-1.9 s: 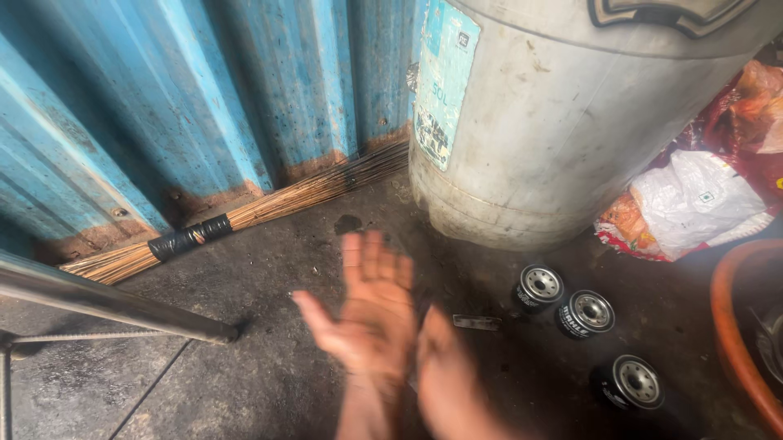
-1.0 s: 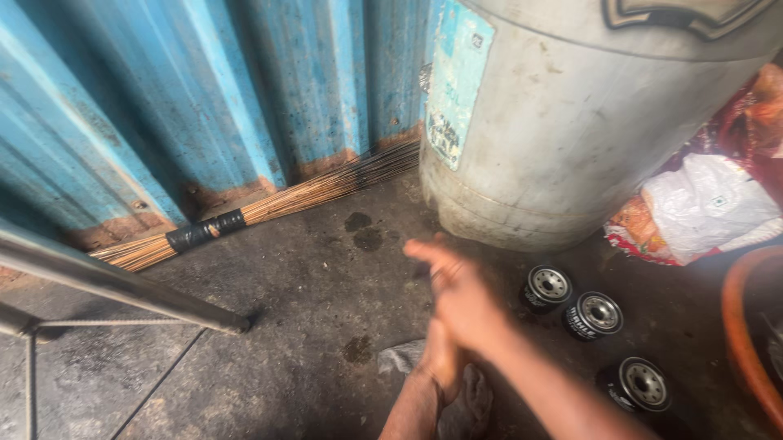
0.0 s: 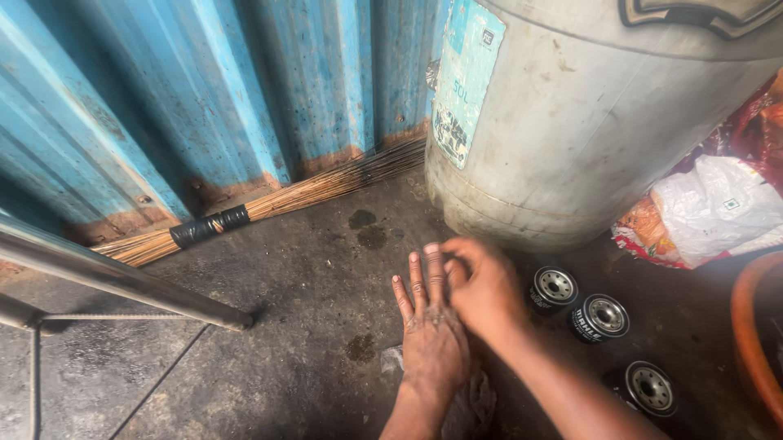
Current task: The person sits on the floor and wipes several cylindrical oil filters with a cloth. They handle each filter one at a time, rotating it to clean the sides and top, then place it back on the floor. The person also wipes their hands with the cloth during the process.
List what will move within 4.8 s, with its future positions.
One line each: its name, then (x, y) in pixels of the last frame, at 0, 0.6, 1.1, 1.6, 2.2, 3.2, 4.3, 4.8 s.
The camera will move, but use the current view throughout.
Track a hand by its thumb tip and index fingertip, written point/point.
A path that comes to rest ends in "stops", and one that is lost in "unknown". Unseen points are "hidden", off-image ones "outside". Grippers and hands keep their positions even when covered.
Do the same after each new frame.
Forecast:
small black cloth: hidden hidden (455, 287) (459, 283) (444, 245) (430, 302) (395, 282) (421, 284)
flat shiny metal strip: (483, 312) (483, 312) hidden hidden hidden hidden hidden (431, 287)
left hand: (460, 318)/(456, 276) (462, 315)/(465, 261) (477, 334)/(488, 297) (478, 309)/(486, 262) (445, 262)/(450, 220) (457, 290)/(423, 252) (368, 267)/(389, 257) (416, 264)/(427, 280)
right hand: (451, 264)/(449, 250) (422, 328)/(411, 317) (451, 301)/(432, 296) (456, 319)/(431, 323) (459, 243)/(436, 230) (457, 304)/(443, 293) (484, 305)/(497, 304) (435, 296)/(441, 271)

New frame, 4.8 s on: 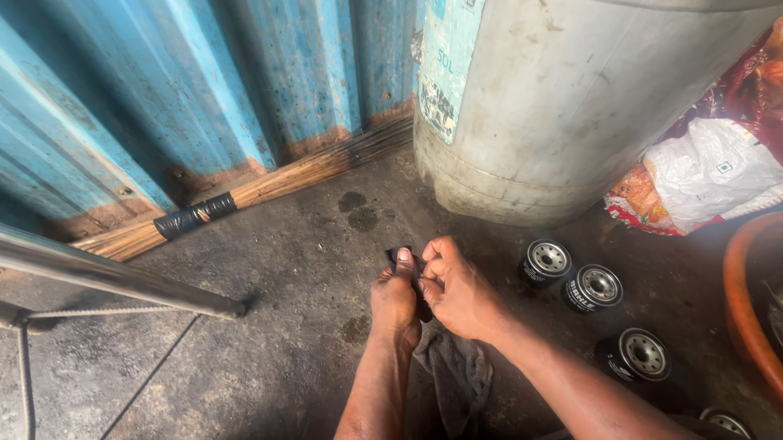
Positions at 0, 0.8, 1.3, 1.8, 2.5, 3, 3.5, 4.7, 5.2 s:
small black cloth: (409, 271) (378, 276) (419, 266) (399, 258) (358, 262) (378, 266) (397, 253) (427, 265) (393, 264)
flat shiny metal strip: (418, 274) (404, 302) (443, 258) (427, 283) (394, 300) (396, 283) (411, 232) (418, 240) (433, 236)
left hand: (403, 251)/(414, 267) (352, 246)/(370, 254) (420, 269)/(422, 261) (409, 247)/(405, 278) (335, 239)/(363, 268) (362, 251)/(378, 264) (404, 249)/(415, 259) (414, 257)/(439, 259) (353, 249)/(390, 228)
right hand: (423, 283)/(428, 257) (418, 317)/(405, 298) (453, 246)/(453, 250) (433, 289)/(419, 297) (419, 321)/(422, 331) (416, 304)/(424, 314) (436, 298)/(429, 300) (442, 260)/(439, 255) (444, 267)/(446, 265)

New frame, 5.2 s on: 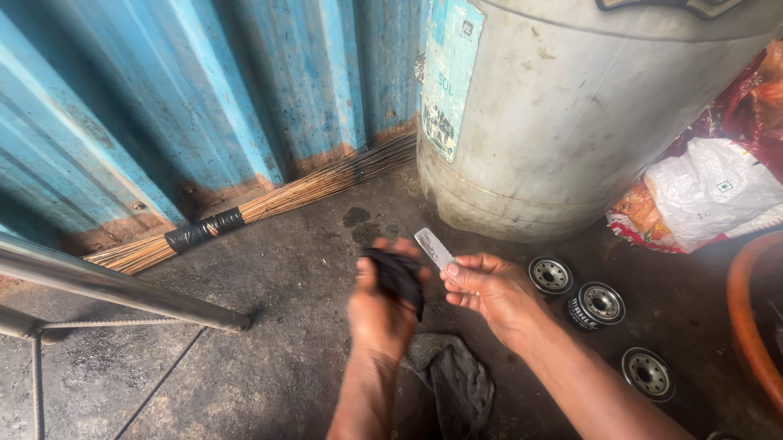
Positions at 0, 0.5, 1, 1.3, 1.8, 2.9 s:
small black cloth: (396, 277) (381, 275) (422, 284) (396, 276) (424, 296) (431, 317)
flat shiny metal strip: (436, 251) (447, 253) (438, 268) (495, 302) (457, 262) hidden
left hand: (358, 262)/(394, 242) (347, 262)/(376, 243) (431, 278)/(441, 279) (420, 266)/(419, 283) (434, 293)/(445, 278) (405, 257)/(400, 248)
right hand: (446, 281)/(448, 279) (455, 266)/(458, 267) (449, 264)/(448, 262) (496, 279)/(506, 286) (445, 301)/(402, 251) (439, 334)/(437, 327)

